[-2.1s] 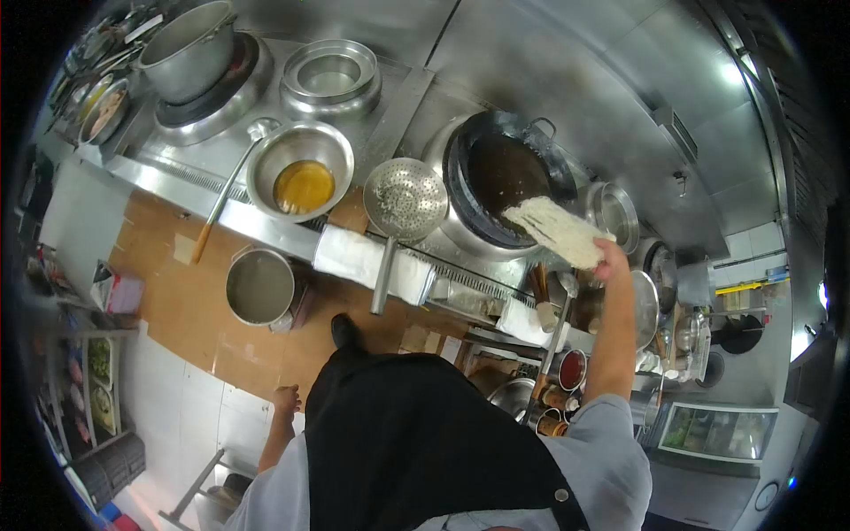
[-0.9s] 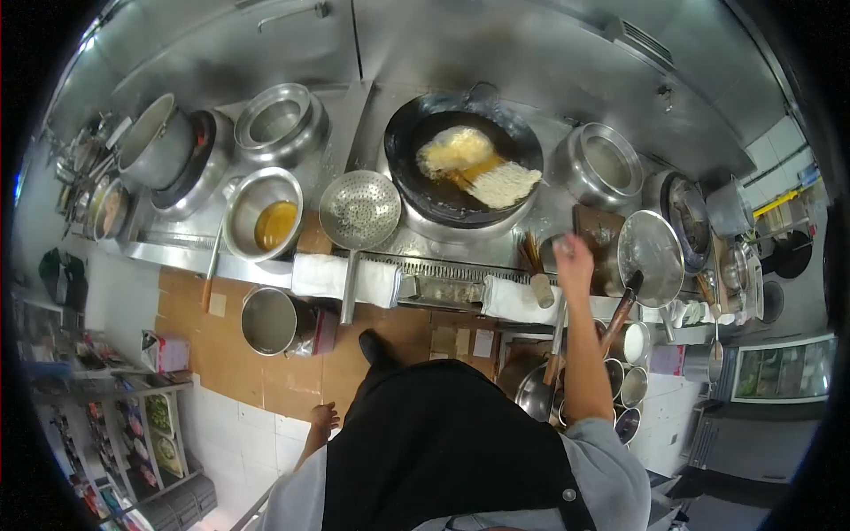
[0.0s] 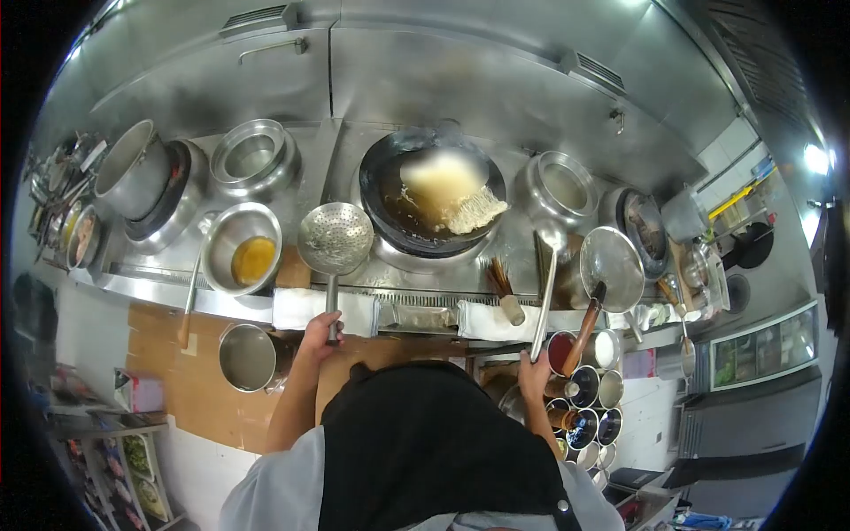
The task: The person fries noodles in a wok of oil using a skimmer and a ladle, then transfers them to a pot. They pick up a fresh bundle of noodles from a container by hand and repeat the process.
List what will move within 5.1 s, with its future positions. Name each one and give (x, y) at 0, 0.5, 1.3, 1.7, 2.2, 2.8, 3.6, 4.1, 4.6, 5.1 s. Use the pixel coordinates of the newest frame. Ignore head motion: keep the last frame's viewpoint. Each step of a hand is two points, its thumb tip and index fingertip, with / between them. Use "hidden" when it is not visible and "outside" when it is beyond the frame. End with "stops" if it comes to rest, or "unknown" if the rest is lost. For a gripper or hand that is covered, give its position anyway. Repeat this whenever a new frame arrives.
bundle of white noodles: (456, 194) (456, 194) (431, 186) (425, 176) (433, 187) (446, 206) (442, 198) (442, 186) (440, 183) (449, 200)
perforated steel skimmer: (335, 251) (348, 153) (387, 149) (398, 140) (418, 145) (457, 173) (431, 160) (426, 161) (413, 148) (436, 163)
long steel ladle: (549, 281) (497, 209) (497, 201) (474, 207) (484, 205) (485, 221) (493, 199) (463, 228) (544, 252) (554, 282)
left hand: (336, 311)/(339, 317) (324, 236)/(321, 226) (359, 208)/(352, 202) (355, 209)/(354, 204) (363, 210)/(360, 196) (404, 232)/(401, 213) (387, 219)/(385, 203) (372, 221)/(370, 203) (375, 217)/(366, 197) (409, 226)/(403, 207)
right hand: (525, 353)/(534, 348) (537, 281)/(539, 251) (536, 278)/(538, 250) (514, 271)/(512, 246) (516, 286)/(522, 259) (526, 310)/(533, 280) (509, 281)/(515, 256) (492, 311)/(500, 284) (523, 329)/(542, 310) (525, 339)/(534, 325)

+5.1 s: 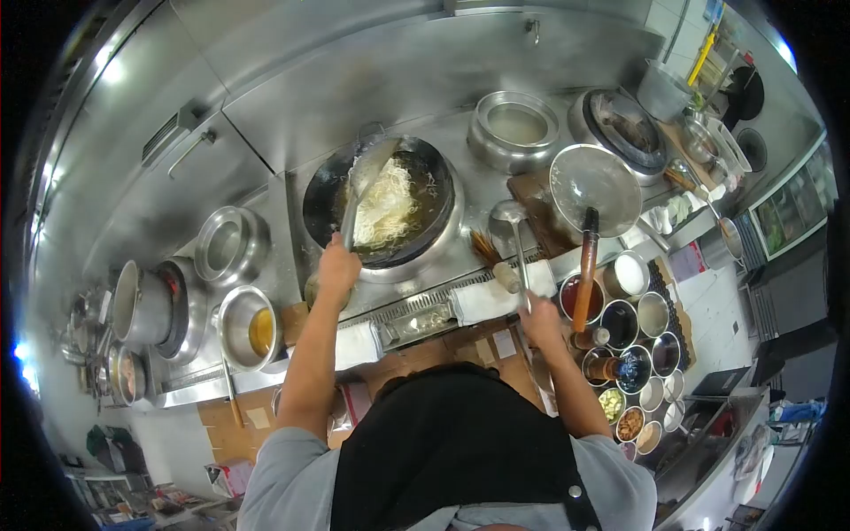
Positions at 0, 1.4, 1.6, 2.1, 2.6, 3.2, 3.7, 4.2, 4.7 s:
bundle of white noodles: (385, 206) (329, 217) (333, 210) (338, 208) (331, 189) (305, 236) stops
perforated steel skimmer: (365, 174) (324, 188) (314, 182) (319, 196) (322, 191) (278, 186) (306, 193) (318, 191) (320, 201)
long steel ladle: (517, 242) (421, 246) stops
mesh strainer with wooden handle: (594, 206) (413, 193) (416, 169) (428, 177) (399, 158) (375, 174) (372, 180) (385, 181) (400, 200)
left hand: (349, 254)/(339, 239) (322, 257)/(314, 244) (317, 254)/(305, 243) (325, 279)/(312, 266) (332, 267)/(324, 260) (289, 259)/(279, 248) (305, 262)/(296, 255) (317, 259)/(308, 252) (312, 273)/(304, 263)
right hand: (523, 307)/(528, 288) (420, 261)/(424, 258) (422, 247)/(427, 245) (418, 257)/(421, 255) (395, 254)/(399, 251) (377, 237)/(382, 244) (376, 244)/(382, 242) (392, 243)/(397, 247) (408, 269)/(414, 269)

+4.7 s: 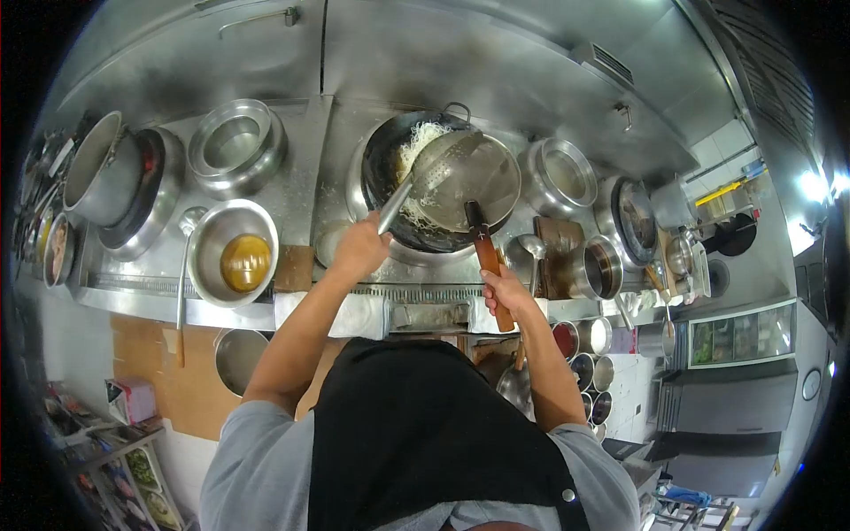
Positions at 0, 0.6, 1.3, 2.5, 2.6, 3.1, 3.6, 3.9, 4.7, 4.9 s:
bundle of white noodles: (417, 166) (427, 188) (430, 198) (442, 205) (442, 205) (462, 186) (464, 183) (462, 178) (443, 195) (453, 208)
perforated steel skimmer: (433, 167) (408, 140) (415, 147) (441, 165) (431, 152) (408, 150) (404, 147) (407, 143) (415, 133) (418, 158)
mesh strainer with wooden handle: (470, 196) (483, 155) (486, 163) (489, 189) (504, 179) (484, 175) (479, 180) (523, 148) (481, 183) (468, 219)
left hand: (387, 235)/(374, 219) (380, 205)/(362, 199) (381, 217)/(366, 209) (403, 235)/(389, 225) (398, 231)/(382, 221) (394, 224)/(374, 224) (390, 225)/(367, 221) (389, 211)/(367, 209) (357, 201)/(347, 189) (351, 215)/(343, 194)
right hand: (482, 273)/(484, 275) (489, 224)/(493, 226) (495, 230)/(500, 232) (509, 264)/(509, 264) (522, 263)/(522, 261) (556, 233)/(552, 225) (549, 236)/(544, 222) (567, 223)/(569, 213) (545, 285)/(550, 258) (530, 319)/(538, 289)

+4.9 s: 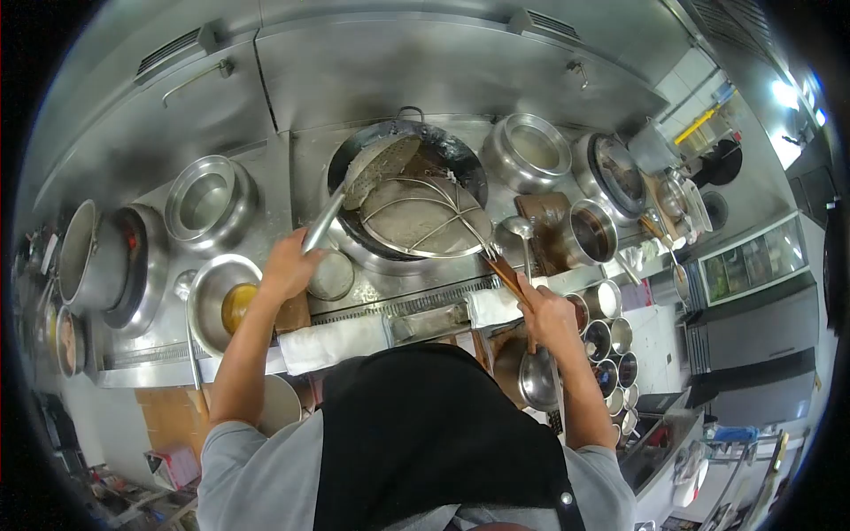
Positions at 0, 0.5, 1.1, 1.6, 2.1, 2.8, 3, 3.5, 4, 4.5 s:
bundle of white noodles: (414, 216) (402, 203) (390, 185) (400, 188) (399, 180) (383, 176) (376, 185) (367, 181) (375, 173) (423, 108)
perforated steel skimmer: (371, 177) (369, 161) (343, 153) (345, 173) (359, 159) (370, 200) (368, 220) (365, 215) (359, 199) (407, 132)
mesh strainer with wooden handle: (436, 222) (459, 227) (451, 182) (460, 181) (446, 176) (407, 155) (397, 172) (394, 203) (483, 158) (442, 189)
left hand: (320, 249)/(309, 230) (331, 227)/(319, 218) (314, 224)/(301, 217) (339, 257)/(329, 252) (367, 240)/(358, 239) (386, 229)/(383, 230) (376, 240)/(373, 242) (366, 246)/(362, 247) (347, 247)/(342, 247) (376, 191)/(370, 189)
right hand: (522, 306)/(523, 274) (580, 316)/(575, 278) (537, 283)/(534, 253) (458, 261)/(462, 262) (433, 254)/(436, 257) (438, 274)/(447, 239) (447, 291)/(453, 257) (471, 298)/(471, 261) (498, 242)/(499, 238) (477, 248)/(478, 249)

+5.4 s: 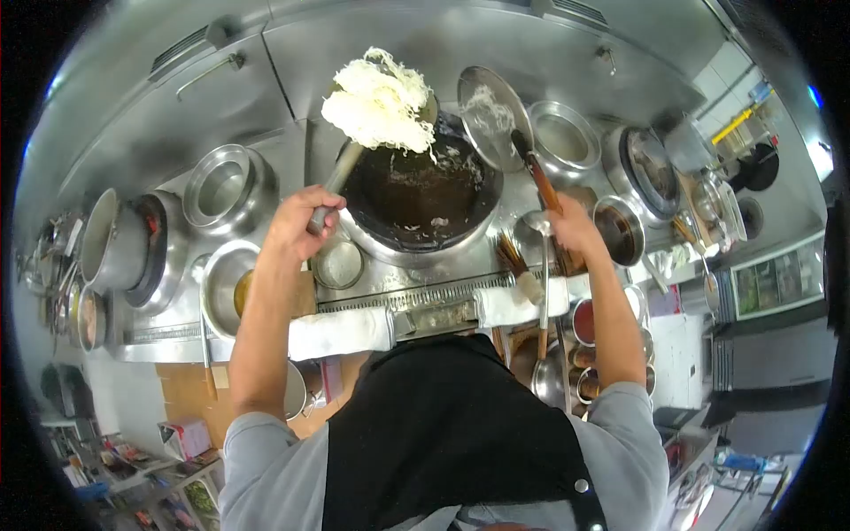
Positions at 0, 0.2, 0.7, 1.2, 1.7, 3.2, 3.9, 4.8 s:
bundle of white noodles: (379, 102) (382, 101) (378, 100) (369, 87) (397, 76) (370, 92) (369, 86) (375, 99)
perforated steel skimmer: (365, 130) (367, 129) (365, 129) (357, 116) (381, 104) (354, 123) (355, 116) (360, 128)
mesh strainer with wooden handle: (503, 131) (482, 161) (421, 195) (480, 167) (453, 172) (441, 195) (488, 139) (408, 188)
left hand: (335, 198)/(331, 196) (334, 193)/(332, 191) (330, 194)/(330, 194) (325, 186)/(324, 186) (343, 169)/(346, 163) (322, 191)/(323, 187) (322, 187)/(330, 177) (326, 196)/(331, 187)
right hand: (546, 213)/(549, 212) (524, 239)/(528, 239) (454, 260)/(457, 261) (514, 244)/(515, 248) (500, 239)/(502, 238) (481, 265)/(483, 265) (528, 222)/(529, 224) (450, 257)/(442, 256)

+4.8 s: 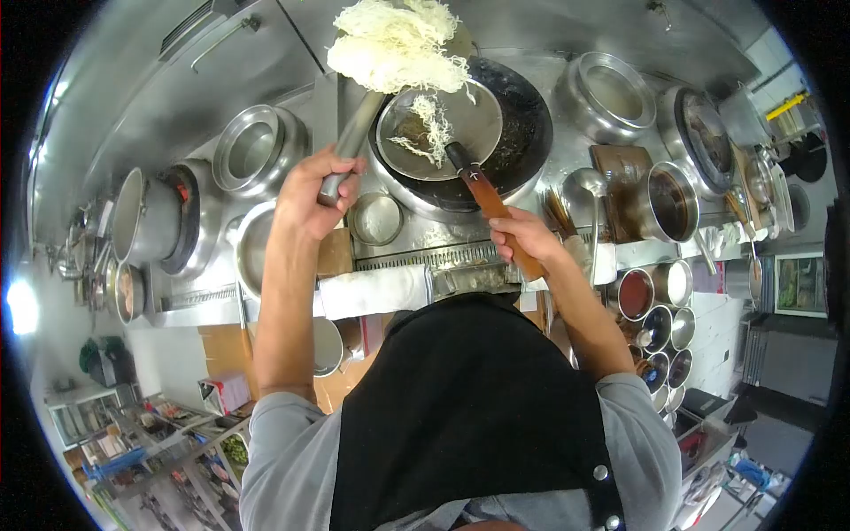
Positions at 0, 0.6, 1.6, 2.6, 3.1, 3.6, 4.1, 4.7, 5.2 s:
bundle of white noodles: (397, 46) (398, 74) (499, 70) (410, 52) (436, 21) (504, 10) (495, 55) (419, 72) (367, 64)
perforated steel skimmer: (381, 80) (384, 104) (481, 106) (395, 82) (417, 54) (482, 53) (475, 89) (402, 105) (353, 96)
mesh strainer with wooden handle: (448, 141) (590, 130) (678, 216) (678, 216) (678, 216) (678, 216) (679, 217) (642, 164) (514, 141)
left hand: (346, 159)/(354, 147) (343, 182)/(348, 176) (430, 195)/(440, 179) (361, 150)/(362, 150) (371, 132)/(377, 129) (424, 146)/(437, 134) (428, 170)/(438, 160) (361, 177)/(369, 175) (317, 169)/(319, 165)
right hand: (492, 221)/(484, 218) (601, 230)/(592, 223) (676, 290)/(678, 282) (519, 372)/(523, 365) (548, 368)/(553, 364) (605, 344)/(594, 339) (671, 302)/(649, 294) (612, 299)/(610, 282) (484, 265)/(485, 259)

